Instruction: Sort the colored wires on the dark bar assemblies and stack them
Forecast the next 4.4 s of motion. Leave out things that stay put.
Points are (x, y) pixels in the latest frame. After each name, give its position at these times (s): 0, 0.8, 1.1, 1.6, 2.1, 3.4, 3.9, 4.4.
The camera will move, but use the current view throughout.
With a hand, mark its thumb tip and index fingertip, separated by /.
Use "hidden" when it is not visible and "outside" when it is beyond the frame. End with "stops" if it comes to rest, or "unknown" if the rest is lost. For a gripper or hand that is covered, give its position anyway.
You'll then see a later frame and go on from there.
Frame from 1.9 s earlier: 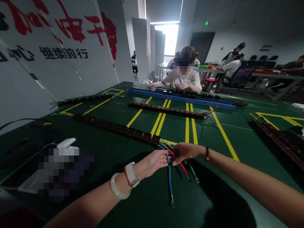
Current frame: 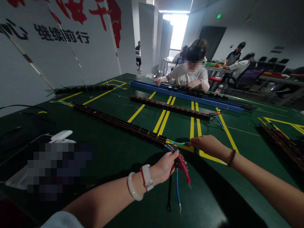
dark bar assembly with red, green and blue wires: (123, 125) (122, 124) (120, 125) (118, 127) (116, 127) (122, 129) (117, 130) (111, 132)
left hand: (178, 152)/(182, 156) (177, 152)/(182, 158) (178, 152)/(181, 157) (179, 153)/(182, 157) (177, 154)/(179, 157) (176, 160)/(170, 157) (176, 165)/(169, 167) (152, 146)/(150, 148)
right hand: (190, 145)/(194, 146) (195, 146)/(190, 139) (190, 177)/(181, 164) (190, 172)/(180, 165) (171, 135)/(174, 139) (190, 150)/(186, 145) (194, 150)/(190, 145) (141, 166)/(142, 151)

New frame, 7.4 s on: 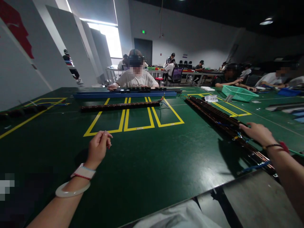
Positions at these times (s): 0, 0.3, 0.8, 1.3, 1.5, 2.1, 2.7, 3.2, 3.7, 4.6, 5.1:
dark bar assembly with red, green and blue wires: (230, 129) (198, 104) stops
dark bar assembly with red, yellow and blue wires: (122, 106) (122, 106) (122, 106) (125, 106) (126, 105) (107, 119) (103, 122) (104, 123) (98, 125) (89, 131) (93, 129)
left hand: (108, 133)/(111, 137) (110, 133)/(112, 137) (113, 134)/(115, 139) (114, 135)/(117, 140) (114, 135)/(117, 141) (119, 137)/(121, 143) (129, 133)/(130, 127) (130, 130)/(129, 125) (131, 131)/(129, 127) (133, 130)/(130, 126) (148, 127)/(155, 130)
right hand: (237, 123)/(246, 127) (206, 109)/(210, 101) (159, 104)/(156, 101) (160, 102)/(160, 102) (160, 103)/(160, 102) (141, 126)/(142, 124) (140, 134)/(141, 125) (143, 132)/(146, 127) (144, 130)/(147, 128) (143, 131)/(144, 128) (148, 129)/(148, 128)

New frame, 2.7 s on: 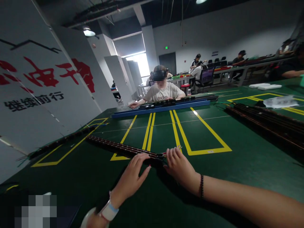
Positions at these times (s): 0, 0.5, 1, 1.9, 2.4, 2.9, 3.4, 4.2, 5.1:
dark bar assembly with red, yellow and blue wires: (124, 148) (126, 148) (120, 153) (111, 161) stops
left hand: (149, 167)/(151, 158) (152, 159)/(152, 150) (153, 161)/(151, 153) (154, 164)/(151, 155) (174, 160)/(183, 164) (175, 162)/(181, 164) (175, 160)/(183, 164) (177, 162)/(183, 163) (177, 161)/(182, 167)
right hand: (165, 165)/(165, 152) (168, 163)/(172, 154) (169, 161)/(172, 156) (168, 162)/(169, 156) (174, 160)/(174, 157) unknown

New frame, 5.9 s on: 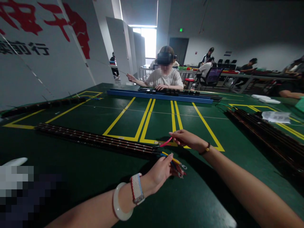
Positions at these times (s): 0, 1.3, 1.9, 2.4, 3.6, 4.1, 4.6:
dark bar assembly with red, yellow and blue wires: (101, 141) (96, 140) (94, 140) (94, 140) (100, 139) stops
left hand: (173, 153)/(179, 162) (171, 155)/(179, 161) (175, 155)/(181, 160) (171, 153)/(177, 162) (174, 160)/(172, 175) (172, 161)/(179, 168) (174, 161)/(179, 166)
right hand: (169, 133)/(176, 141) (177, 161)/(185, 166) (146, 140)/(148, 143) (172, 126)/(179, 137) (177, 128)/(180, 137) (168, 144)/(167, 154) (184, 165)/(173, 140)

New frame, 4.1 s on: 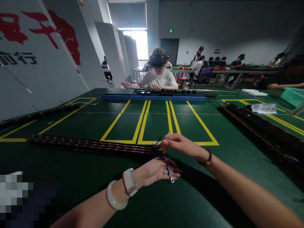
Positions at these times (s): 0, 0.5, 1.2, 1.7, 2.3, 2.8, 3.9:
left hand: (170, 159)/(177, 166) (172, 159)/(177, 163) (169, 154)/(174, 158) (169, 154)/(174, 158) (169, 155)/(175, 159) (169, 156)/(174, 157) (166, 156)/(169, 159)
right hand: (163, 144)/(164, 153) (181, 162)/(170, 139) (172, 162)/(161, 138) (167, 150)/(166, 147) (166, 144)/(166, 143) (166, 148)/(173, 154) (168, 162)/(169, 162)

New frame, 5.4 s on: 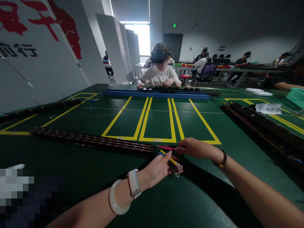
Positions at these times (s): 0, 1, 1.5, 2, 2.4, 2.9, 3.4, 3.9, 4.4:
left hand: (172, 152)/(177, 158) (172, 153)/(176, 159) (171, 155)/(176, 161) (176, 157)/(181, 160) (170, 155)/(175, 161) (169, 156)/(172, 164) (167, 162)/(162, 174) (171, 156)/(175, 165) (170, 158)/(175, 164)
right hand: (176, 149)/(181, 155) (176, 169)/(187, 171) (178, 150)/(183, 156) (146, 136)/(147, 138) (166, 130)/(173, 139) (172, 138)/(178, 146) (172, 138)/(177, 145) (170, 149)/(163, 136) (181, 145)/(173, 133)

